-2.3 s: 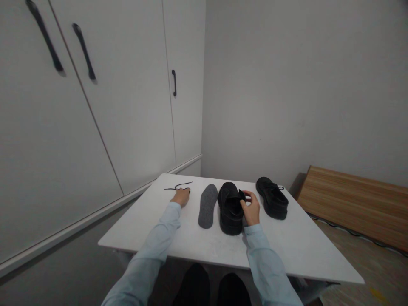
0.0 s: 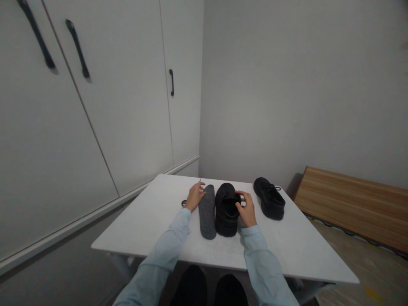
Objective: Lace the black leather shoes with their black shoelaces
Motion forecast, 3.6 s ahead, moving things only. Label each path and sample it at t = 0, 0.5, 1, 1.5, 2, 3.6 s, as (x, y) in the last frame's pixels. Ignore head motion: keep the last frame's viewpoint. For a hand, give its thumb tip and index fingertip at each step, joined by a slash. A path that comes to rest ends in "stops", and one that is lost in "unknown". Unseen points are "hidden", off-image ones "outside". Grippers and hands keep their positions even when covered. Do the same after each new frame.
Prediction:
gray insole: (207, 212) (195, 206) (214, 210) (228, 238) (228, 235) (229, 215)
left hand: (205, 193)/(205, 185) (194, 183)/(200, 176) (212, 177)/(214, 177) (223, 197)/(230, 192) (223, 202)/(231, 202) (228, 210)/(225, 213)
right hand: (238, 204)/(235, 193) (235, 205)/(233, 194) (231, 202)/(231, 196) stops

